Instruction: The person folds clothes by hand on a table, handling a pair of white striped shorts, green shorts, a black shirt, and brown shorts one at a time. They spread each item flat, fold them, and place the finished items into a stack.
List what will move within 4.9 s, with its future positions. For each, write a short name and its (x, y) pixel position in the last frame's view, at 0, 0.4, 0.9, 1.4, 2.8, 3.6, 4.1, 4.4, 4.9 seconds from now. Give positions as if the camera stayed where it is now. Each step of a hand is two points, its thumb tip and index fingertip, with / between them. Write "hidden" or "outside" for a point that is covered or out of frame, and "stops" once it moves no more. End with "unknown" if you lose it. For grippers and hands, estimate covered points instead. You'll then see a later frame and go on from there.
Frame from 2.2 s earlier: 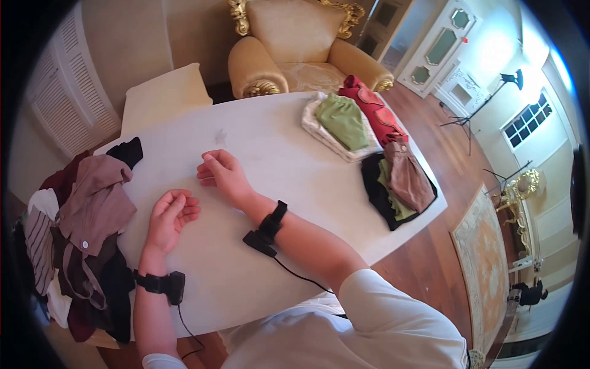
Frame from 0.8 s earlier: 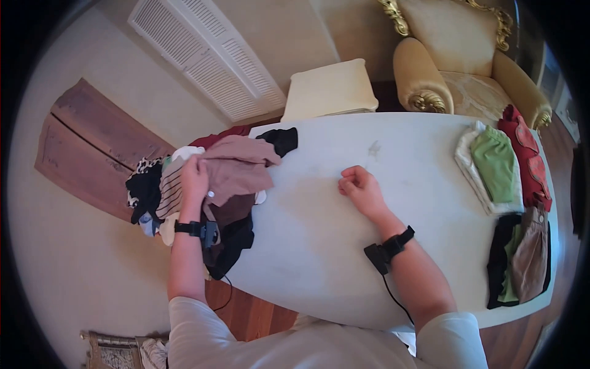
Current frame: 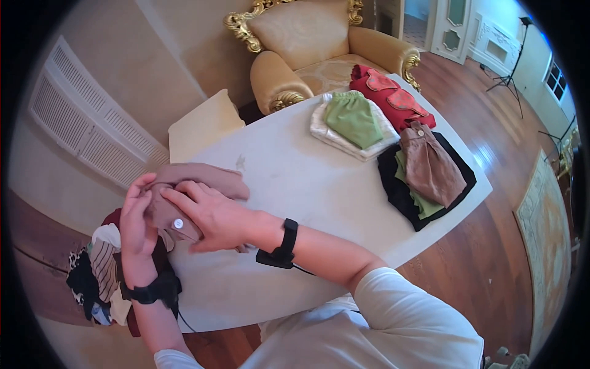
light brown shorts with straps and white buttons: (189, 198) (210, 232) (226, 212) (217, 217) (216, 223) (238, 228) (235, 247) (252, 254) (265, 236)
left hand: (149, 192)/(151, 170) (190, 223)/(164, 184) (193, 209)/(193, 190) (166, 202)/(172, 188) (160, 229)/(167, 214) (167, 235)/(172, 231) (220, 220)/(206, 189) (225, 217)/(229, 214) (292, 280)/(292, 272)
right hand: (185, 234)/(170, 195) (175, 207)/(174, 178) (222, 183)/(220, 162) (213, 170)/(222, 172) (247, 164)/(243, 168) (253, 158)/(247, 169) (227, 182)/(216, 193) (208, 204)/(203, 215) (228, 177)/(221, 176)

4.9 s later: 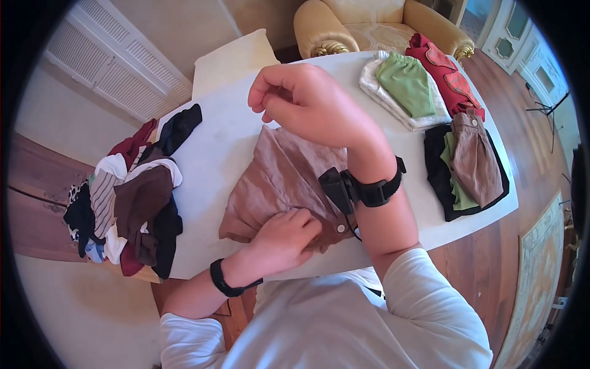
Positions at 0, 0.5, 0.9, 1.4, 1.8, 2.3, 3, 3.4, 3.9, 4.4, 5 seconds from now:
light brown shorts with straps and white buttons: (288, 184) (240, 163) (251, 143) (257, 130) (279, 167) (276, 160) (279, 159) (270, 166) (274, 167) (274, 165) (259, 158)
left hand: (312, 241)/(314, 232) (190, 131)/(200, 113) (201, 150)/(200, 135) (159, 175)/(167, 158) (191, 114)/(190, 106) (262, 191)/(249, 152) (266, 101)/(262, 99) (265, 145)/(262, 150) (269, 153)/(266, 150) (271, 161)/(262, 163) (240, 126)/(241, 122)
right hand: (272, 105)/(261, 103) (266, 117)/(266, 104) (270, 77)/(273, 84) (310, 52)/(306, 64) (315, 65)/(322, 53) (295, 129)/(295, 114) (302, 95)/(307, 89) (283, 131)/(293, 133) (285, 136)/(288, 128) (288, 129)/(297, 126) (262, 142)/(262, 122)

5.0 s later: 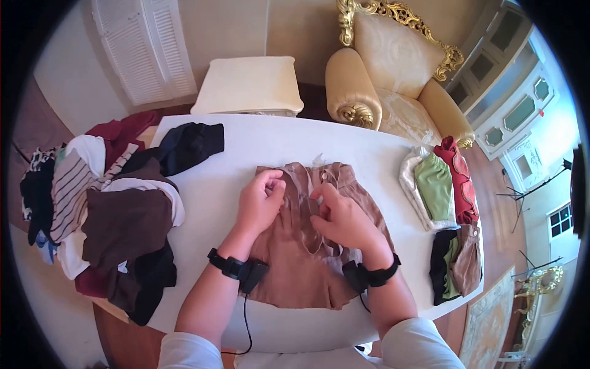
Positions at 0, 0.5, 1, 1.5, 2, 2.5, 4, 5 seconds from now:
light brown shorts with straps and white buttons: (309, 238) (303, 235) (309, 233) (310, 241) (306, 253) (298, 255) (289, 262) (288, 271)
left hand: (283, 184)/(281, 177) (295, 190)/(280, 175) (291, 197)/(281, 171) (301, 201)/(301, 192) (297, 254)/(304, 244) (294, 257)/(299, 250) (273, 243)/(268, 233) (293, 247)/(298, 241)
right hand: (314, 219)/(319, 197) (308, 239)/(312, 232) (339, 209)/(343, 191) (333, 221)/(334, 205) (332, 231)/(334, 210) (329, 254)/(321, 235) (315, 217)/(321, 193) (315, 267)/(308, 251)

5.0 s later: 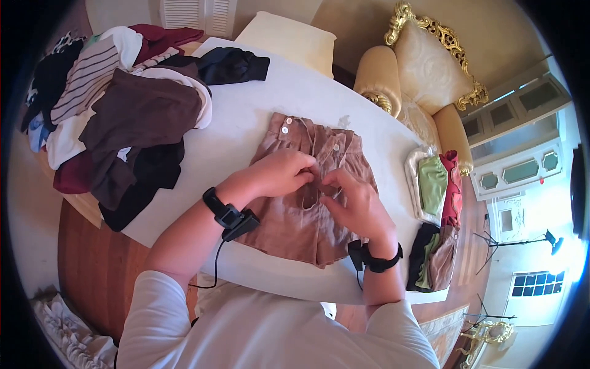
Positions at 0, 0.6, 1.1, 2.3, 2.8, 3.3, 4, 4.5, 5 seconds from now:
left hand: (311, 178)/(315, 175) (309, 177)/(311, 175) (310, 175)/(313, 173) (309, 170)/(309, 171) (306, 162)/(308, 165) (307, 162)/(307, 165) (307, 163)/(308, 165) (311, 161)/(308, 157) (272, 165)/(251, 158)
right hand: (328, 199)/(329, 182) (349, 196)/(354, 189) (343, 214)/(347, 205) (357, 202)/(359, 199) (373, 183)/(374, 178) (377, 174)/(384, 175) (357, 191)/(359, 187) (343, 207)/(347, 208) (378, 212)/(384, 204)

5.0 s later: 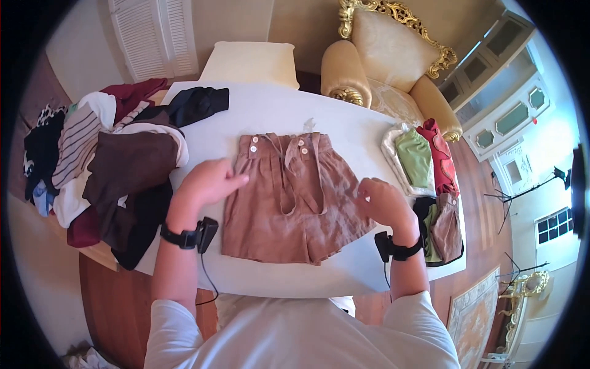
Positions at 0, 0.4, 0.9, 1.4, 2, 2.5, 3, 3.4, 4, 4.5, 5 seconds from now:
left hand: (246, 182)/(228, 180) (235, 224)/(218, 223) (226, 219)/(238, 208) (279, 199)/(266, 185) (291, 251)/(289, 204) (288, 252)/(292, 215) (303, 274)/(305, 261) (304, 279)/(302, 264) (298, 279)/(302, 264) (293, 246)/(294, 208) (298, 207)/(297, 187)
right hand: (359, 200)/(364, 190) (366, 225)/(371, 212) (369, 217)/(361, 213) (329, 202)/(329, 182) (313, 252)/(313, 213) (324, 256)/(322, 230) (323, 266)/(322, 256) (316, 269)/(319, 254) (315, 267)/(314, 257) (318, 274)/(306, 251) (316, 273)/(302, 250)

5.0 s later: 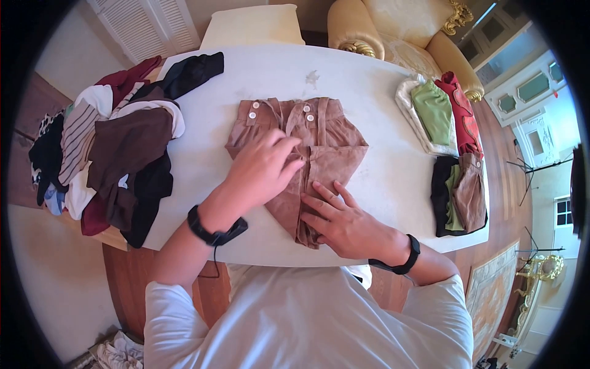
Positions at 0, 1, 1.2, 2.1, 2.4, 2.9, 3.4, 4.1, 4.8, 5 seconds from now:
light brown shorts with straps and white buttons: (301, 162) (297, 164) (295, 164) (296, 162) (296, 162) (294, 161) (294, 160) (294, 170) (300, 176) (302, 175)
left hand: (299, 166)/(296, 143) (289, 149)/(285, 144) (269, 154)/(271, 146) (294, 187)/(285, 177) (306, 207)/(290, 191) (284, 207)/(278, 167) (281, 219)/(283, 174) (285, 156)/(281, 176) (277, 247)/(293, 207) (268, 230)/(293, 202)
right hand: (323, 240)/(306, 215) (313, 216)/(303, 173) (312, 210)/(305, 171) (319, 167)/(308, 144) (317, 151)/(309, 136) (323, 238)/(303, 206) (312, 244)/(299, 221) (314, 132)/(309, 137) (337, 251)/(316, 214) (338, 239)/(319, 217)

